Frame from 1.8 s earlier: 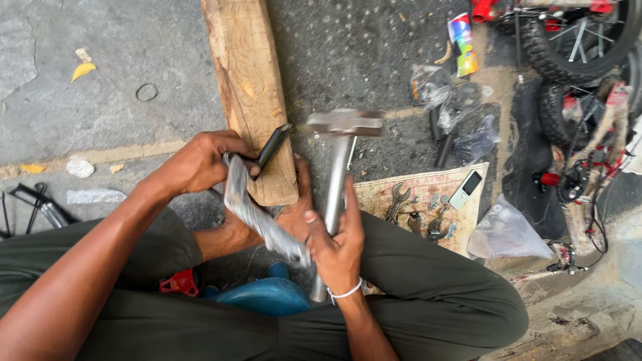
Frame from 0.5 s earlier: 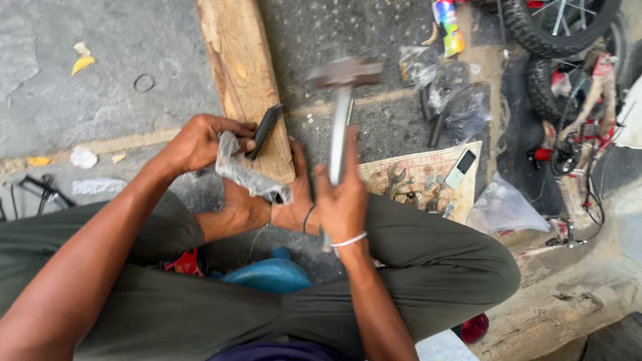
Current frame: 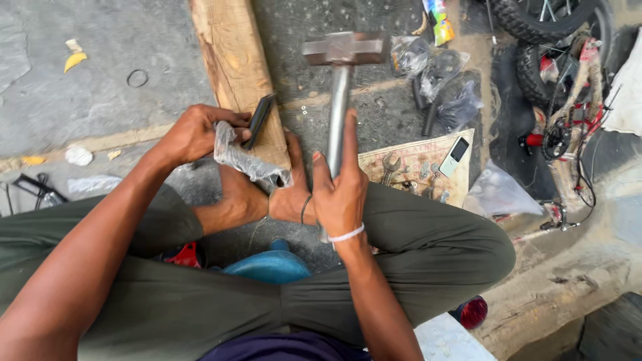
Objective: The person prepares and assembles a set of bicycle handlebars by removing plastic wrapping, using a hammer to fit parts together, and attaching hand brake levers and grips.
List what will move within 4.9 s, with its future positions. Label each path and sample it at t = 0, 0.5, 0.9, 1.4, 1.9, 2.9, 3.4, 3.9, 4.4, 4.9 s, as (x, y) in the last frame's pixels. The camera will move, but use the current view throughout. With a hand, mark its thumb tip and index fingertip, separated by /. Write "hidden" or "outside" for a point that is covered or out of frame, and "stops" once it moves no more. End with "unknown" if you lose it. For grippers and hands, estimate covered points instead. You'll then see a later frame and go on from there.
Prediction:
steel-handled hammer: (339, 100) (330, 100) (349, 90) (324, 103) (297, 109) (352, 101) (348, 94) (355, 118) (334, 122) (347, 102)
black bicycle handlebar with stem: (229, 148) (231, 140) (229, 135) (227, 133) (223, 134) (237, 138) (236, 131) (244, 141) (246, 139) (248, 136)
clear plastic wrapping: (248, 163) (250, 155) (246, 145) (243, 142) (239, 144) (261, 156) (259, 146) (274, 180) (275, 163) (276, 165)
left hand: (245, 136)/(246, 121) (240, 132)/(246, 125) (246, 130)/(247, 121) (246, 130)/(247, 119) (244, 127)/(243, 123) (255, 130)/(252, 118) (252, 123)/(249, 114) (237, 137)/(251, 124) (259, 134)/(253, 121) (260, 130)/(254, 116)
right hand: (319, 157)/(354, 115) (312, 157)/(341, 120) (323, 158)/(355, 128) (306, 151)/(337, 114) (287, 154)/(312, 111) (329, 154)/(366, 121) (324, 148)/(358, 114) (333, 148)/(367, 116) (320, 162)/(346, 125) (328, 159)/(359, 123)

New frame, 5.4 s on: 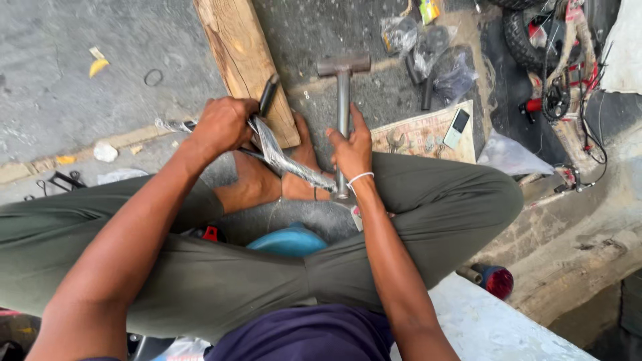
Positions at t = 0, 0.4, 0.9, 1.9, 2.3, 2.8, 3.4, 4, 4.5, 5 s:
steel-handled hammer: (343, 102) (332, 103) (321, 84) (366, 111) (360, 112) (365, 94) (374, 94) (362, 94) stops
black bicycle handlebar with stem: (253, 128) (254, 127) (252, 125) (244, 122) (242, 125) (184, 33) (145, 55) (175, 71) (261, 116) (255, 117)
long silver bolt: (346, 97) (346, 97) (346, 97) (346, 97) (346, 97) (346, 97) (346, 97) (346, 97) (337, 82) (354, 85)
clear plastic wrapping: (284, 162) (284, 153) (282, 148) (280, 176) (280, 175) (211, 28) (224, 117) (222, 151) (279, 185) (259, 189)
left hand: (246, 123)/(255, 110) (263, 120)/(259, 110) (266, 120)/(260, 107) (272, 128)/(268, 104) (273, 126)/(269, 100) (184, 32)/outside (94, 40)/(103, 36) (78, 32)/(111, 51) (194, 93)/(213, 109) (206, 92)/(216, 100)
right hand: (329, 133)/(351, 102) (320, 136)/(342, 100) (317, 143)/(336, 102) (349, 124)/(348, 124) (343, 125)/(343, 126) (351, 105)/(351, 111) (366, 123)/(377, 125) (364, 119)/(372, 116) (327, 115)/(333, 104) (358, 107)/(365, 105)

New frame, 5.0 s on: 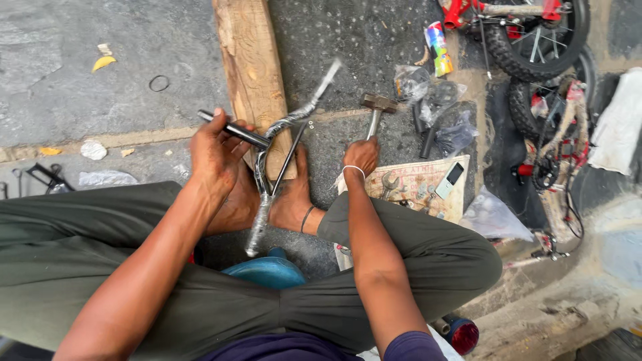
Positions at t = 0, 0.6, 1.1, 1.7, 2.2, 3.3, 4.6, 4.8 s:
long silver bolt: (371, 125) (360, 121) (280, 113) (287, 166) (282, 152) hidden hidden hidden
clear plastic wrapping: (260, 219) (285, 217) (287, 218) (283, 226) (287, 219) (288, 217) (280, 219) (280, 220)
left hand: (219, 107)/(227, 116) (212, 102)/(211, 105) (122, 73)/(139, 92) (214, 113)/(215, 121) (222, 117)/(220, 127) (194, 103)/(200, 115) stops
right hand: (365, 139)/(372, 137) (354, 121)/(353, 127) (299, 114)/(303, 98) (319, 153)/(307, 139) (292, 139)/(290, 128) (278, 140)/(279, 129) (286, 130)/(283, 148) (284, 127)/(282, 151)

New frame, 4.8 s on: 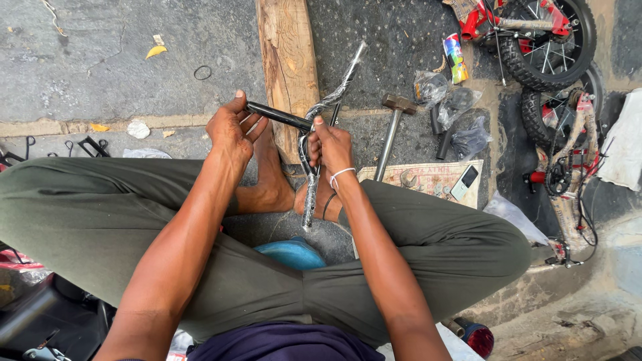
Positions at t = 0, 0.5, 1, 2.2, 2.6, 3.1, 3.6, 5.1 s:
black bicycle handlebar with stem: (308, 126) (308, 129) (308, 129) (307, 129) (310, 127) (570, 33) (635, 57) (489, 114)
wooden plank: (288, 60) (288, 60) (288, 60) (288, 60) (288, 60) (288, 54) (292, 44) hidden
clear plastic wrapping: (310, 199) (310, 200) (308, 200) (305, 202) (312, 203) (493, 191) (496, 212) hidden
left hand: (240, 94)/(245, 103) (240, 90)/(244, 101) (241, 88)/(244, 99) (238, 90)/(244, 101) (226, 92)/(244, 100) (296, 116)/(267, 94) (322, 75)/(267, 27) (296, 10)/outside
right hand: (316, 118)/(313, 140) (318, 126)/(318, 125) (318, 119)/(314, 137) (335, 120)/(330, 135) (305, 164)/(306, 174) (546, 115)/(522, 123) (582, 138)/(541, 137) (477, 150)/(467, 152)

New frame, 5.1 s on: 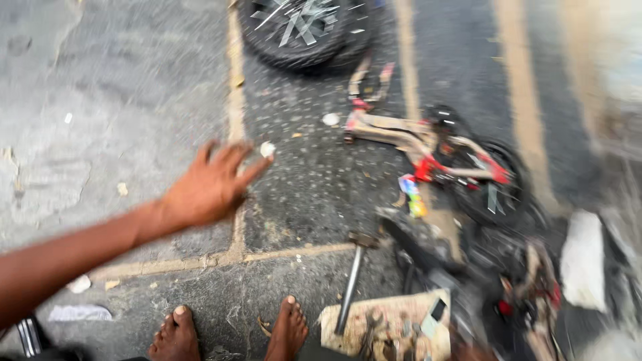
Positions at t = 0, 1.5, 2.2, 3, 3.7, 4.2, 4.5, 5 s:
black bicycle handlebar with stem: (441, 276) (349, 259) (327, 317) (278, 327) (265, 285) (168, 263) (169, 263) (138, 258)
clear plastic wrapping: hidden (268, 264) (356, 311) (310, 304) (369, 303) (308, 251) (312, 265) (301, 296)
left hand: (248, 191)/(276, 152) (199, 273)/(227, 260) outside/(328, 315) (348, 311)/(354, 309) (249, 279)/(267, 259) (137, 252)/(161, 251) (174, 260)/(175, 256) (156, 244)/(157, 251)
right hand: (435, 320)/(427, 318) (353, 254)/(347, 262) (261, 317)/(284, 288) (241, 337)/(270, 326) (290, 306)/(261, 296) (336, 301)/(343, 263) (342, 284)/(334, 281) (337, 330)/(329, 338)

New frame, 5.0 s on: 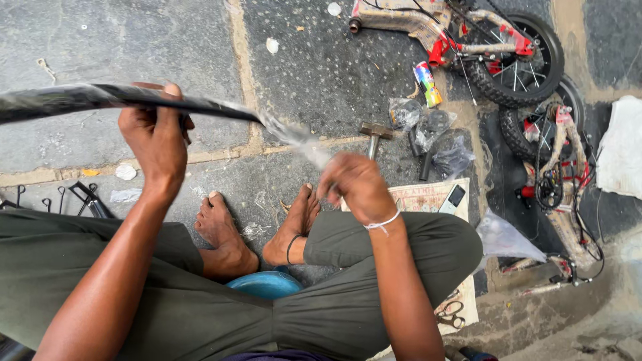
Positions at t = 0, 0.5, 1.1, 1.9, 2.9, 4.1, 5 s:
black bicycle handlebar with stem: (160, 99) (194, 111) (184, 108) (251, 164) (262, 150) (269, 131) (295, 114)
clear plastic wrapping: (301, 142) (294, 159) (285, 179) (186, 149) (212, 80) (237, 70) (250, 113)
left hand: (172, 85)/(175, 98) (179, 90)/(195, 115) (190, 95)/(205, 124) (270, 154)/(268, 141) (243, 150)/(262, 138) (249, 131)/(248, 121) (230, 131)/(225, 128)
right hand: (333, 169)/(328, 178) (315, 170)/(314, 173) (319, 191)/(312, 199) (299, 168)/(287, 165) (302, 188)/(293, 184) (294, 177)/(289, 169) (317, 153)/(330, 136)

